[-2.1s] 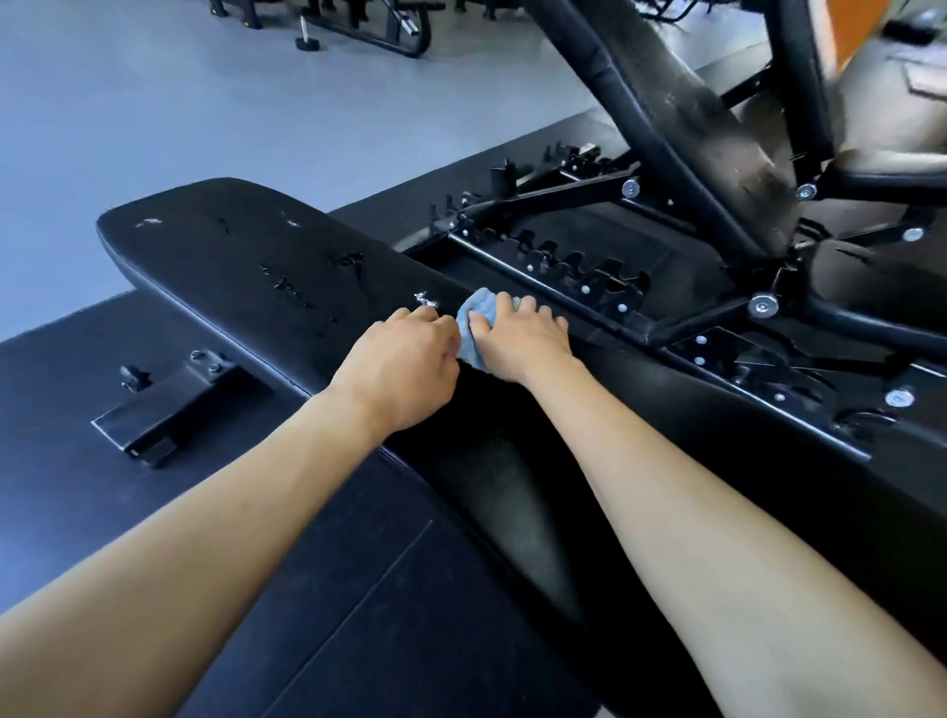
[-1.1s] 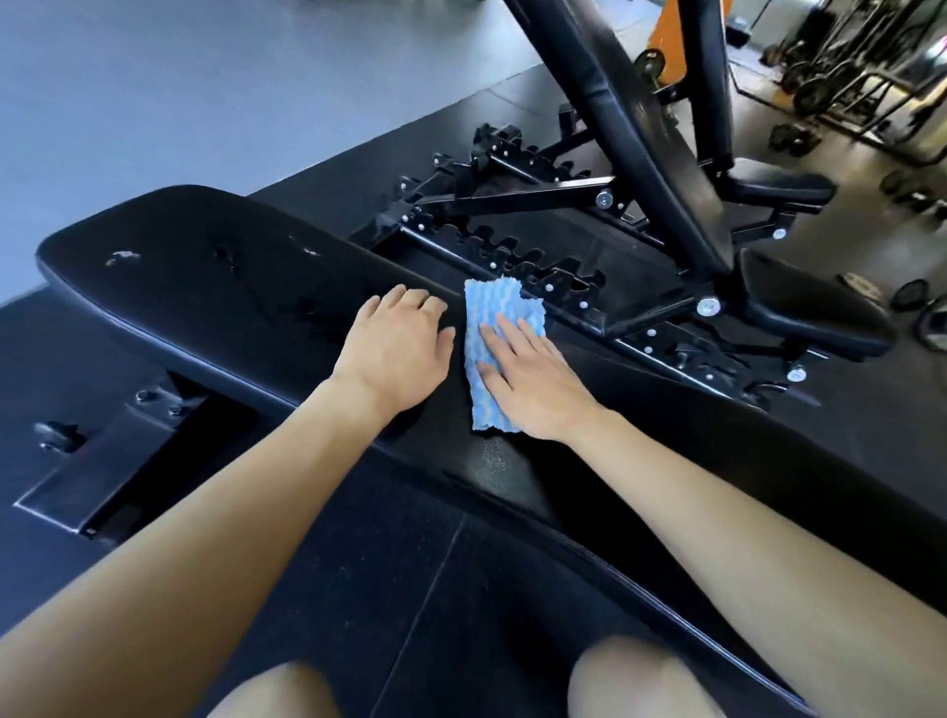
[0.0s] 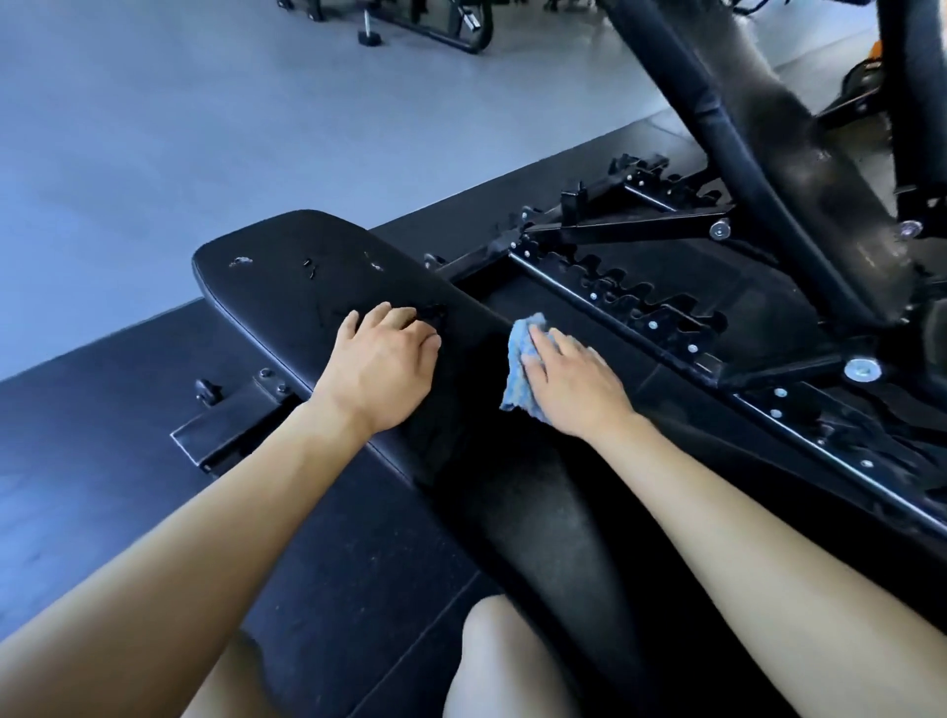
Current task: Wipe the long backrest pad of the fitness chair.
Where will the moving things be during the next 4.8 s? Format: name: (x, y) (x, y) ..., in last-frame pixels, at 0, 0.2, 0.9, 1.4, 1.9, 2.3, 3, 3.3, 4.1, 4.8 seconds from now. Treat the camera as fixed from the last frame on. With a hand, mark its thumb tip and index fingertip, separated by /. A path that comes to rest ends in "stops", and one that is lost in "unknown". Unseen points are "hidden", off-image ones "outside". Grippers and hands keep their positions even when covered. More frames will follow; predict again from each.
blue wavy-striped cleaning cloth: (527, 364) (503, 362) (451, 341) (407, 349) (356, 373) (324, 404) (302, 406) (331, 413) (419, 438) (494, 340)
left hand: (429, 336)/(429, 334) (434, 332)/(430, 328) (368, 352)/(355, 341) (332, 390)/(309, 375) (314, 382)/(288, 373) (275, 391)/(246, 378) (271, 411)/(242, 400) (294, 410)/(263, 396) (376, 391)/(354, 371) (404, 382)/(386, 353)
right hand: (529, 356)/(536, 331) (490, 363)/(504, 326) (450, 364)/(438, 334) (425, 372)/(400, 341) (344, 409)/(332, 362) (343, 457)/(319, 442) (335, 462)/(341, 461) (349, 462)/(342, 459) (425, 493)/(395, 436) (491, 364)/(488, 331)

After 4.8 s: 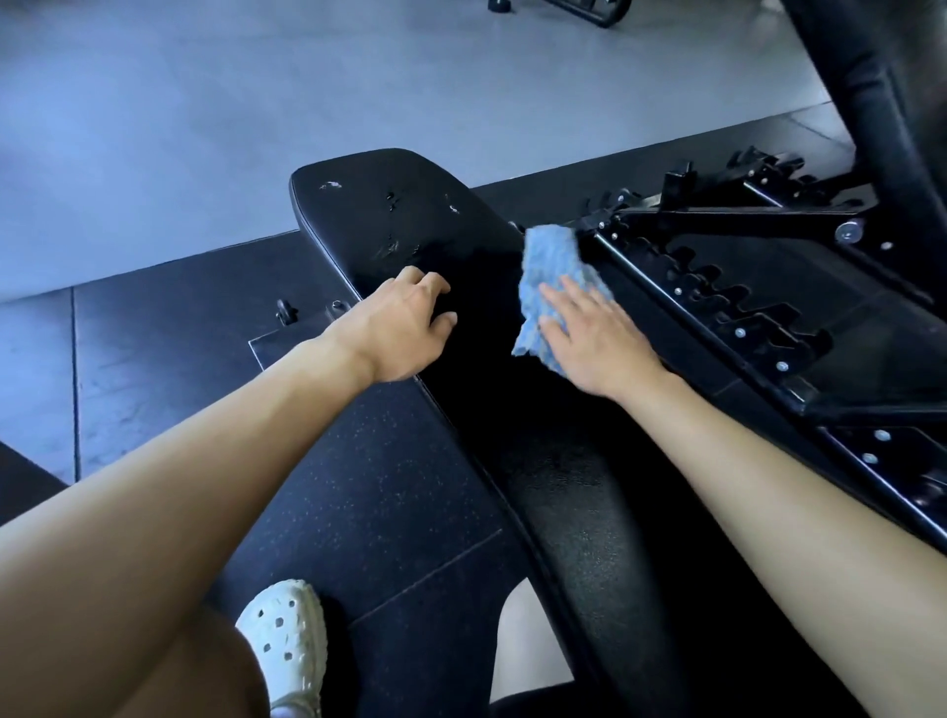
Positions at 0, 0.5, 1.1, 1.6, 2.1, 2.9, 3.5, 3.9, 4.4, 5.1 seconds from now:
blue wavy-striped cleaning cloth: (555, 296) (525, 302) (541, 295) (534, 288) (499, 268) (400, 305) (360, 320) (367, 345) (354, 327) (424, 231)
left hand: (454, 312)/(443, 284) (452, 316)/(449, 289) (452, 323)/(454, 306) (447, 318)/(455, 310) (418, 327)/(429, 331) (323, 338)/(319, 358) (274, 345)/(270, 365) (280, 357)/(271, 376) (298, 345)/(300, 362) (329, 238)/(329, 236)
right hand: (547, 318)/(551, 287) (509, 328)/(516, 299) (541, 297)/(562, 273) (531, 292)/(552, 265) (478, 288)/(495, 256) (385, 358)/(381, 300) (401, 390)/(396, 369) (376, 400)/(399, 384) (361, 374)/(375, 367) (405, 243)/(428, 227)

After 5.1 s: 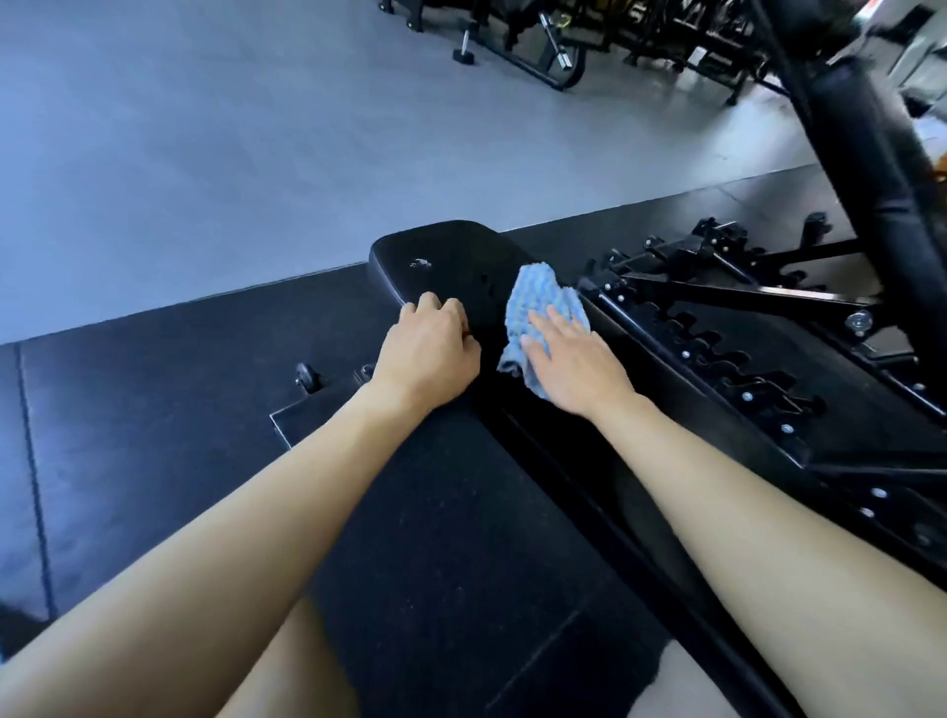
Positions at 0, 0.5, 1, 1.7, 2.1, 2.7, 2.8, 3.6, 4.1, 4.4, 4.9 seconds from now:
blue wavy-striped cleaning cloth: (539, 323) (555, 304) (549, 294) (511, 274) (490, 267) (418, 265) (413, 273) (383, 257) (368, 278) (389, 315) (388, 299)
left hand: (464, 337)/(455, 331) (462, 326)/(448, 305) (464, 326)/(452, 304) (454, 323)/(443, 312) (403, 311)/(401, 305) (370, 297)/(374, 296) (369, 302)/(374, 300) (318, 296)/(330, 293) (322, 300)/(335, 297) (345, 300)/(355, 298) (343, 286)/(353, 280)
right hand: (528, 337)/(533, 316) (543, 323)/(555, 300) (536, 310)/(545, 284) (480, 295)/(497, 267) (461, 289)/(481, 263) (402, 300)/(416, 263) (405, 304)/(409, 265) (374, 293)/(370, 268) (391, 343)/(400, 334) (387, 349)/(398, 343) (379, 317)/(380, 315)

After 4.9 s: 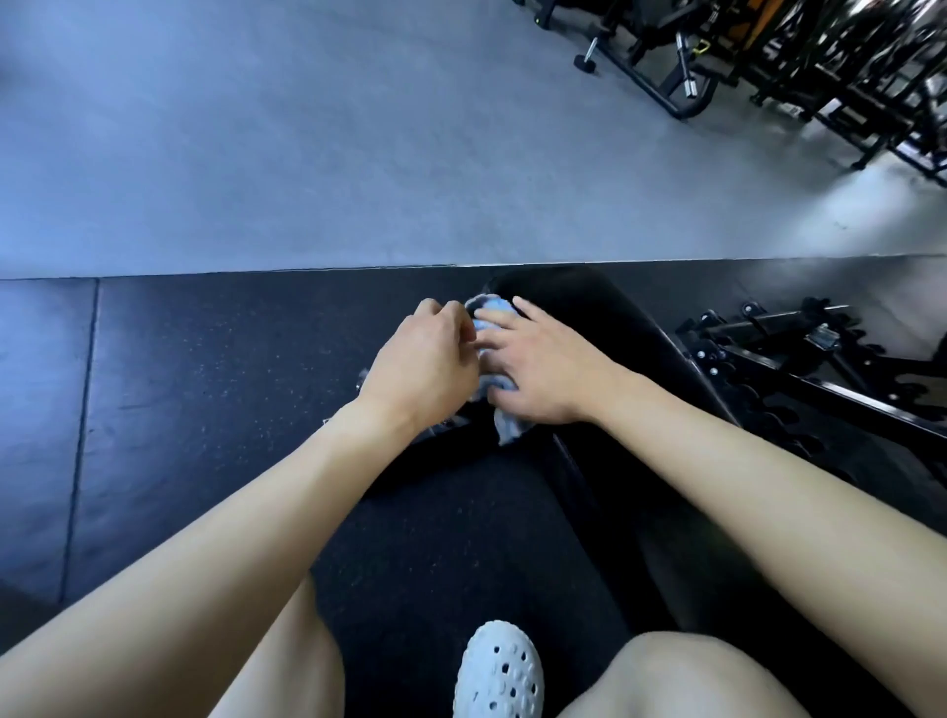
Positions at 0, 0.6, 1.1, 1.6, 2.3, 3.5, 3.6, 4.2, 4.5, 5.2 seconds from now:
blue wavy-striped cleaning cloth: (497, 355) (480, 271) (567, 271) (581, 283) (555, 278) (650, 363) (637, 349) (665, 371) (640, 391) (616, 425)
left hand: (459, 340)/(470, 332) (483, 317)/(490, 314) (535, 309)/(535, 299) (536, 301)/(531, 301) (535, 300)/(532, 304) (535, 301)/(529, 307) (537, 301)/(530, 307) (531, 304)/(530, 310) (521, 326)/(531, 316) (538, 413)/(542, 393)
right hand: (486, 378)/(481, 368) (493, 295)/(487, 283) (551, 313)/(536, 301) (574, 287)/(562, 267) (556, 256)/(558, 282) (661, 344)/(666, 353) (646, 339)/(665, 332) (622, 388)/(647, 357) (604, 414)/(630, 373) (566, 460)/(596, 398)

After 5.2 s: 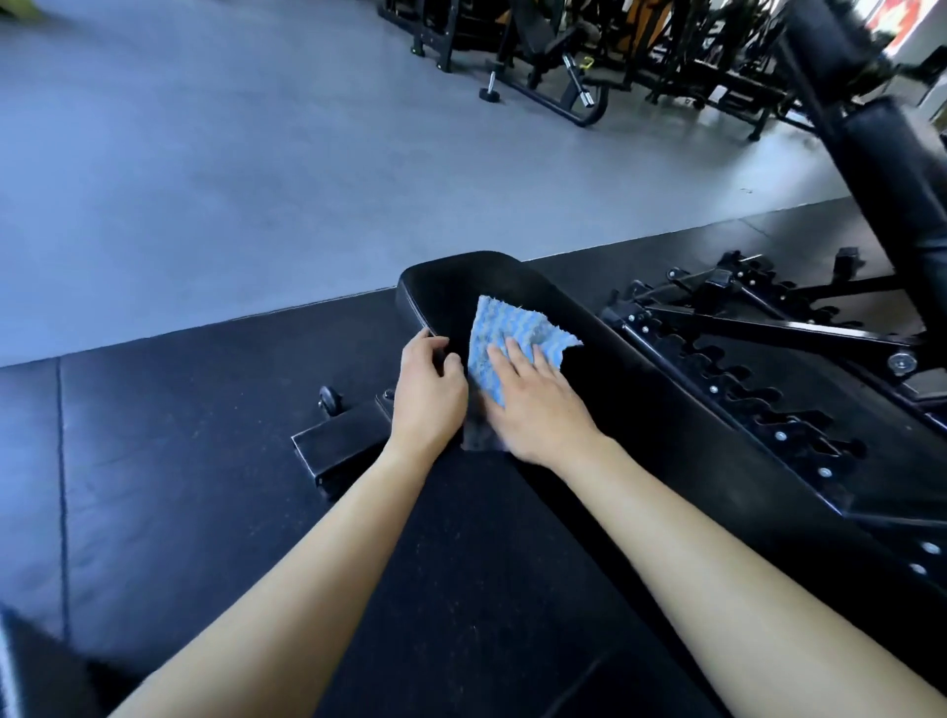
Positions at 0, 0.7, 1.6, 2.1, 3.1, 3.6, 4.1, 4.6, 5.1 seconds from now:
blue wavy-striped cleaning cloth: (513, 355) (423, 359) (436, 333) (496, 415) (586, 514) (656, 580) (742, 673) outside outside
left hand: (447, 358)/(450, 345) (391, 367)/(367, 353) (429, 357)/(455, 348) (487, 454)/(508, 445) (553, 545)/(572, 519) (598, 594)/(632, 572) outside outside outside
right hand: (478, 391)/(496, 340) (444, 366)/(445, 353) (457, 368)/(442, 327) (531, 430)/(516, 431) (615, 526)/(627, 539) (696, 539)/(735, 606) (798, 643)/(819, 709) outside outside

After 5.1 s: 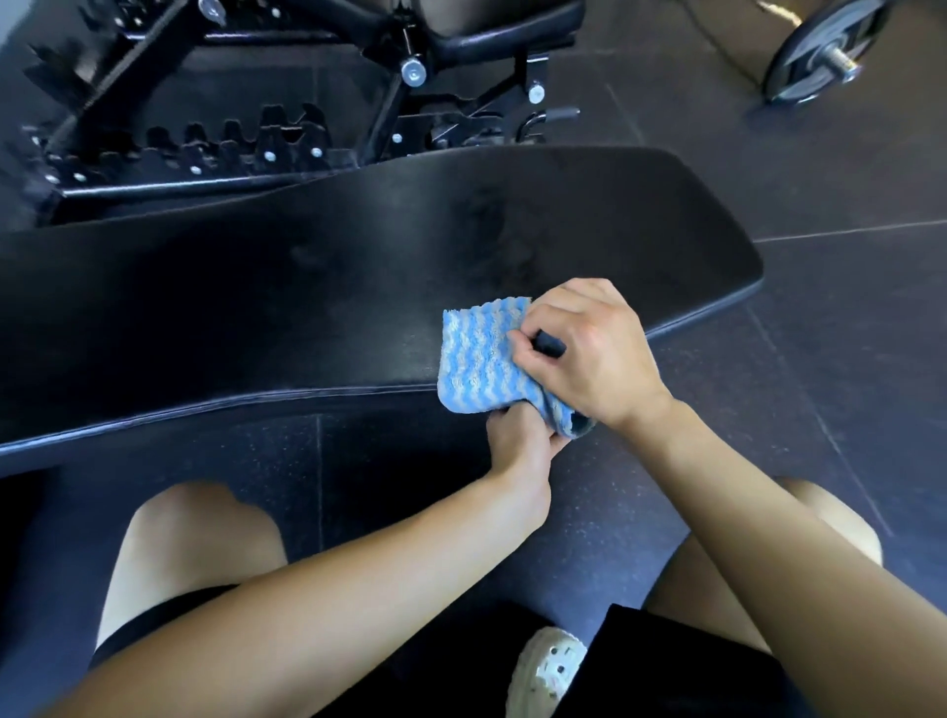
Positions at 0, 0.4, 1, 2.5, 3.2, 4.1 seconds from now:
blue wavy-striped cleaning cloth: (496, 360) (589, 337) (696, 305) (688, 349) (709, 340) (712, 206)
left hand: (537, 401)/(539, 369) (626, 391)/(642, 378) (685, 358)/(687, 383) (674, 274)/(673, 262) (655, 279)/(667, 260) (602, 225)/(591, 222)
right hand: (524, 327)/(537, 341) (641, 305)/(645, 324) (713, 264)/(696, 266) (755, 303)/(720, 289) (725, 318)/(697, 317) (692, 219)/(698, 205)

